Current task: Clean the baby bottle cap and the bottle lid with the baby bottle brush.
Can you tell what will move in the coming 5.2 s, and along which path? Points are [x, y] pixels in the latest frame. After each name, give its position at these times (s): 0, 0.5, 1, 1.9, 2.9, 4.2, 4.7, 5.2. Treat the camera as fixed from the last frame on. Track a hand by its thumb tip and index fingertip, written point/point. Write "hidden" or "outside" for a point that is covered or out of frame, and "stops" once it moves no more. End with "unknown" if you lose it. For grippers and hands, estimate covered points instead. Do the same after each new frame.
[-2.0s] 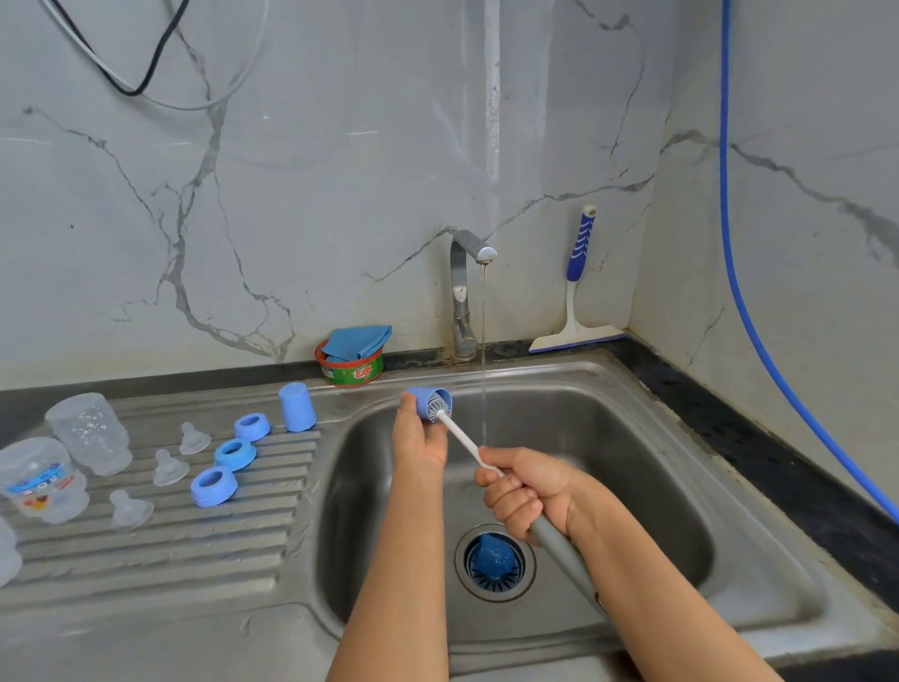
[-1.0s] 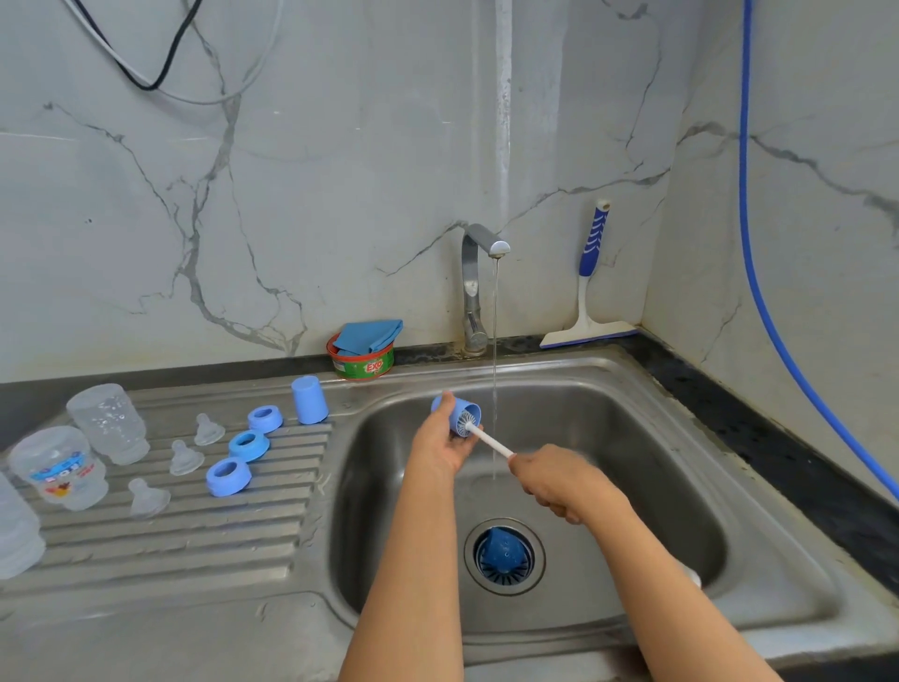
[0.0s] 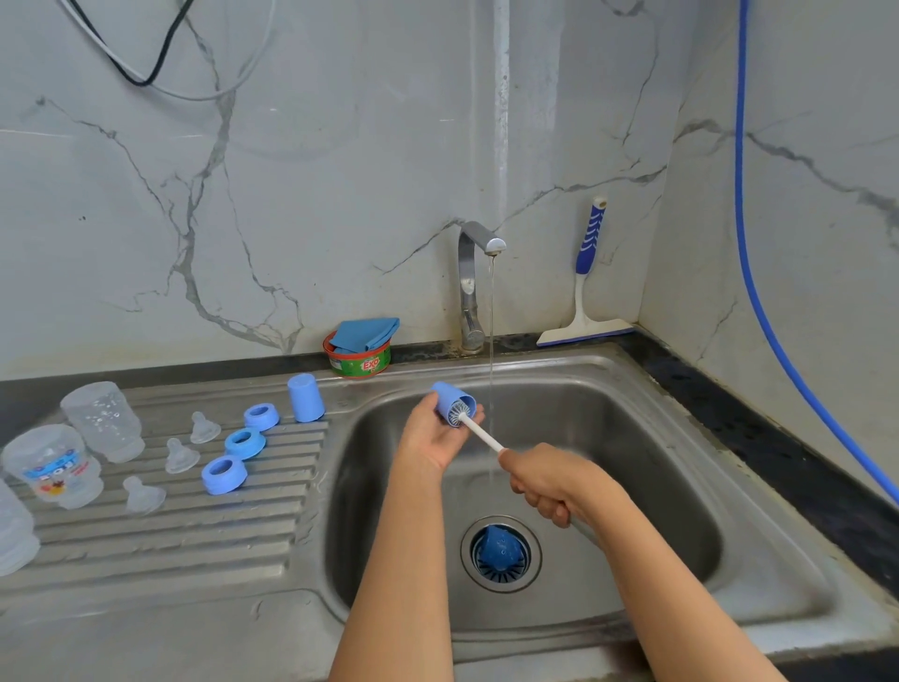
light blue cylindrical bottle cap: [452, 402] [446, 400] [445, 400] [443, 391] [451, 407] [495, 387] stops
white and grey bottle brush: [501, 450] [496, 451] [494, 452] [494, 446] [515, 446] [557, 441] [551, 446] [549, 447]
left hand: [441, 394]/[452, 402] [433, 393]/[446, 399] [427, 385]/[451, 388] [439, 380]/[448, 386] [462, 394]/[454, 408] [507, 393]/[491, 371] [490, 374]/[495, 393] [493, 374]/[489, 387]
right hand: [506, 457]/[519, 486] [500, 456]/[516, 486] [495, 456]/[513, 484] [497, 448]/[512, 483] [525, 443]/[538, 463] [571, 455]/[569, 457] [561, 457]/[564, 459] [560, 459]/[563, 462]

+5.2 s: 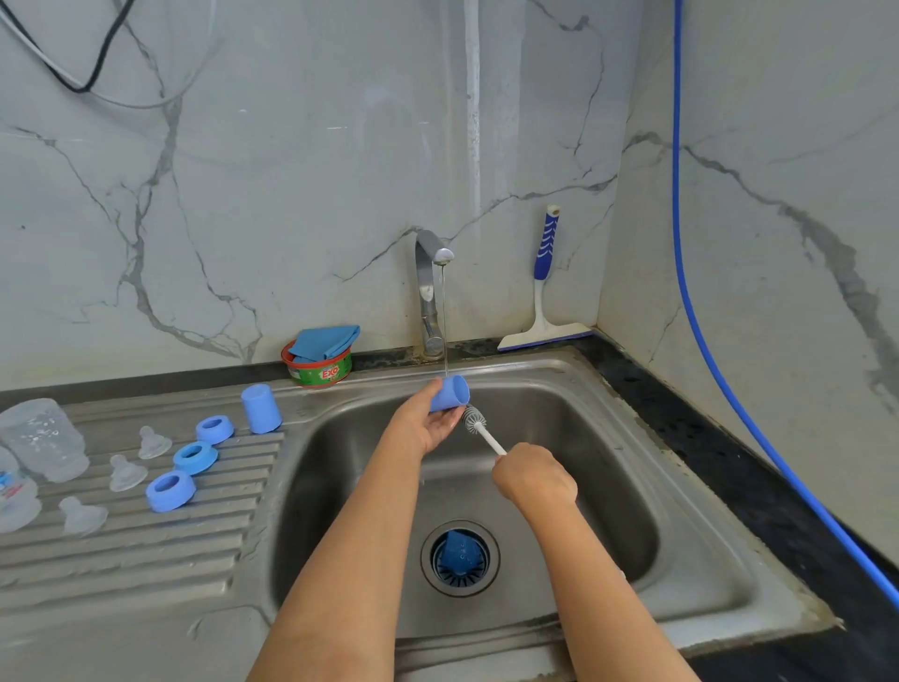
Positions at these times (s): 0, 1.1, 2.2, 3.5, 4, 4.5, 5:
light blue cylindrical bottle cap: [451, 394] [238, 417] [240, 432] stops
dark blue dome bottle lid: [459, 553] [459, 553] [459, 553] [454, 393] [443, 406] [424, 392] [383, 431]
white and grey bottle brush: [501, 451] [432, 474] [469, 454] [498, 419] [500, 417] [486, 412] [433, 446]
left hand: [448, 381]/[446, 394] [246, 432]/[222, 417] [459, 540]/[458, 493] [447, 383]/[456, 398] [452, 401]/[439, 401] [428, 400]/[415, 394] [364, 413]/[377, 421]
right hand: [511, 463]/[515, 466] [435, 479]/[446, 497] [469, 452]/[483, 463] [499, 417]/[508, 432] [501, 414]/[510, 429] [488, 410]/[493, 438] [440, 437]/[462, 478]

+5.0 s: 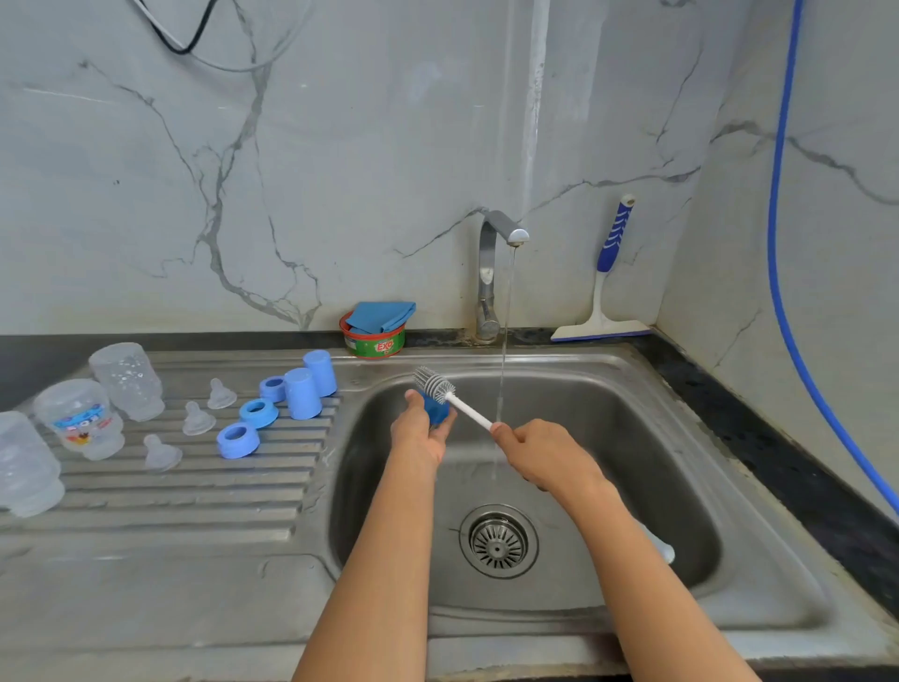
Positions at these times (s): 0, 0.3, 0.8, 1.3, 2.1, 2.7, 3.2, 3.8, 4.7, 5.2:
dark blue dome bottle lid: [435, 408] [445, 394] [441, 391] [452, 396] [462, 381] [444, 382] [454, 394] [469, 386] [457, 387] [472, 386]
white and grey bottle brush: [490, 426] [497, 417] [493, 423] [501, 426] [511, 420] [507, 412] [514, 422] [509, 406] [512, 420] [522, 414]
left hand: [419, 388]/[428, 398] [440, 385]/[437, 387] [434, 385]/[432, 388] [464, 385]/[444, 397] [465, 374]/[460, 373] [441, 370]/[439, 379] [452, 384]/[443, 383] [479, 386]/[463, 366] [458, 384]/[442, 375] [466, 376]/[466, 375]
right hand: [497, 419]/[518, 461] [503, 415]/[511, 453] [502, 424]/[507, 464] [507, 427]/[510, 467] [517, 419]/[519, 458] [515, 410]/[526, 457] [521, 420]/[531, 457] [513, 405]/[525, 451] [518, 418]/[528, 455] [530, 413]/[536, 453]

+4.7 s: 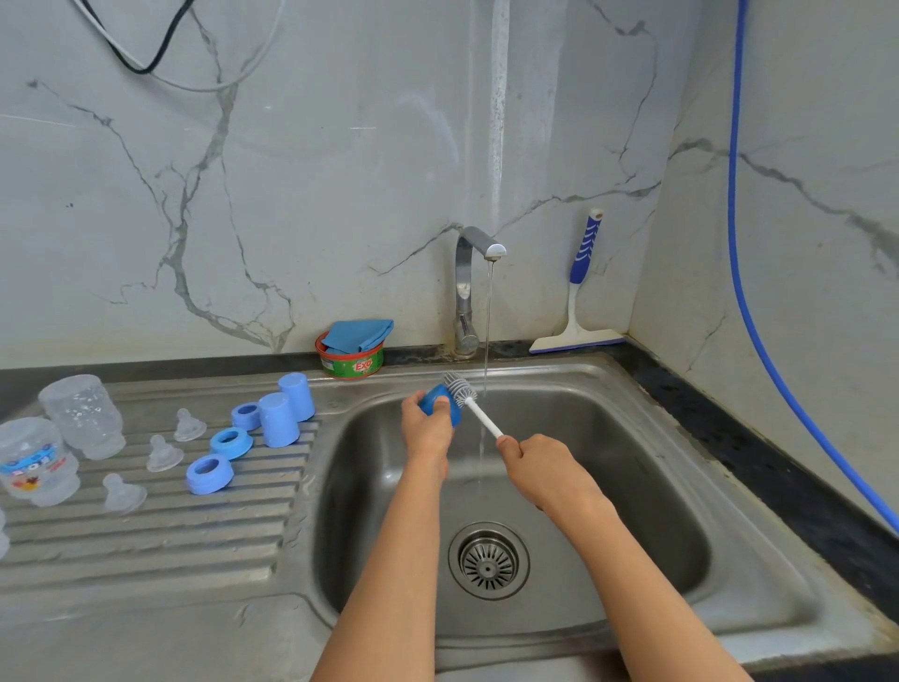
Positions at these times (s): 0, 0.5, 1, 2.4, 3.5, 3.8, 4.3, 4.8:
dark blue dome bottle lid: [441, 404] [456, 402] [448, 403] [476, 419] [472, 395] [451, 421] [433, 448] [428, 433]
white and grey bottle brush: [499, 435] [509, 428] [504, 427] [539, 408] [534, 425] [503, 460] [492, 480] [487, 474]
left hand: [442, 401]/[424, 393] [450, 393]/[449, 391] [449, 387]/[454, 398] [465, 399]/[473, 414] [457, 374]/[478, 404] [441, 393]/[456, 420] [423, 426]/[428, 445] [419, 411]/[434, 432]
right hand: [504, 433]/[517, 469] [516, 427]/[525, 467] [510, 423]/[517, 462] [545, 403]/[541, 439] [545, 422]/[552, 449] [516, 460]/[535, 495] [501, 478]/[523, 510] [496, 473]/[517, 510]

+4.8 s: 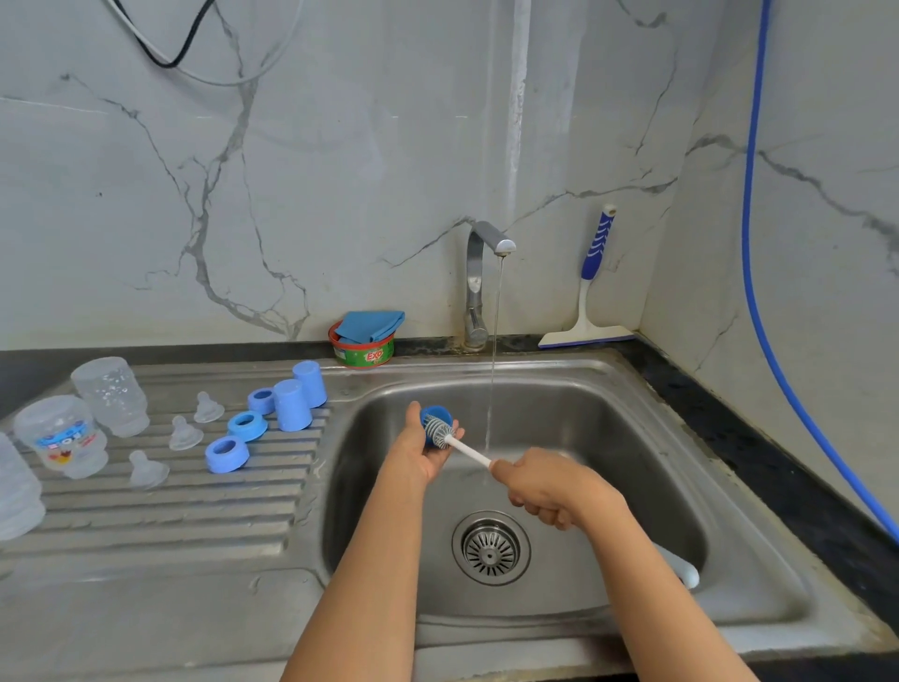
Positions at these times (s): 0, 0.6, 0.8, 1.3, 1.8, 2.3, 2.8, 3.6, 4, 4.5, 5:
dark blue dome bottle lid: [435, 423] [438, 418] [437, 412] [438, 412] [444, 424] [426, 417] [443, 400] [484, 406] [488, 375] stops
white and grey bottle brush: [490, 464] [490, 451] [490, 456] [491, 448] [499, 460] [511, 441] [510, 448] [546, 446] [559, 438] stops
left hand: [427, 402]/[441, 423] [430, 395]/[448, 419] [424, 392]/[439, 412] [423, 392]/[440, 411] [445, 400]/[435, 421] [435, 398]/[450, 420] [443, 382]/[429, 393] [468, 390]/[468, 404] [474, 362]/[485, 379] [503, 363]/[491, 353] [486, 368]/[496, 382]
right hand: [499, 463]/[518, 500] [499, 451]/[517, 479] [500, 457]/[519, 490] [499, 446]/[511, 469] [509, 458]/[523, 491] [510, 433]/[539, 466] [517, 449]/[535, 484] [556, 448]/[557, 479] [566, 441]/[564, 465] [576, 435]/[578, 457] [572, 435]/[575, 457]

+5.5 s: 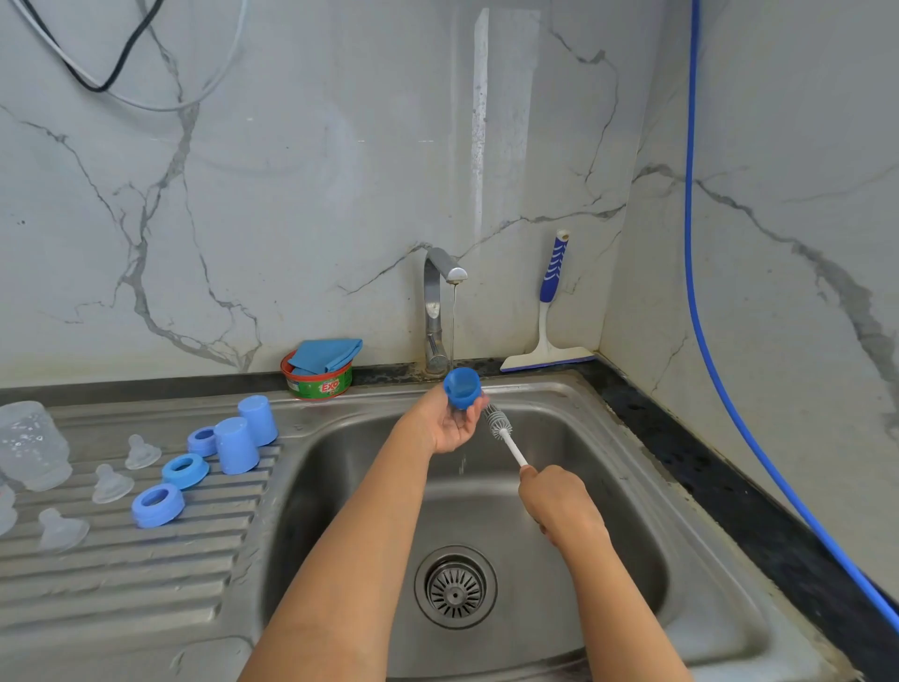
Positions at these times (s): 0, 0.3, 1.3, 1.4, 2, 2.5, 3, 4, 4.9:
dark blue dome bottle lid: [462, 387] [449, 415] [275, 451] [237, 461] [220, 478] [208, 493] stops
white and grey bottle brush: [524, 464] [525, 466] [452, 494] [451, 495] [453, 495] [488, 466] [495, 442] [485, 415] [572, 435]
left hand: [464, 379]/[483, 398] [451, 399]/[438, 405] [285, 445]/[266, 431] [252, 457]/[231, 442] [232, 473]/[202, 442] [399, 451]/[383, 440] [432, 485]/[422, 480] [429, 487]/[424, 485] [443, 492]/[444, 493]
right hand: [533, 465]/[538, 484] [533, 467]/[539, 487] [458, 494]/[473, 528] [457, 494]/[472, 531] [462, 495]/[474, 530] [493, 467]/[500, 487] [501, 444]/[501, 476] [486, 417]/[487, 454] [574, 447]/[564, 473]

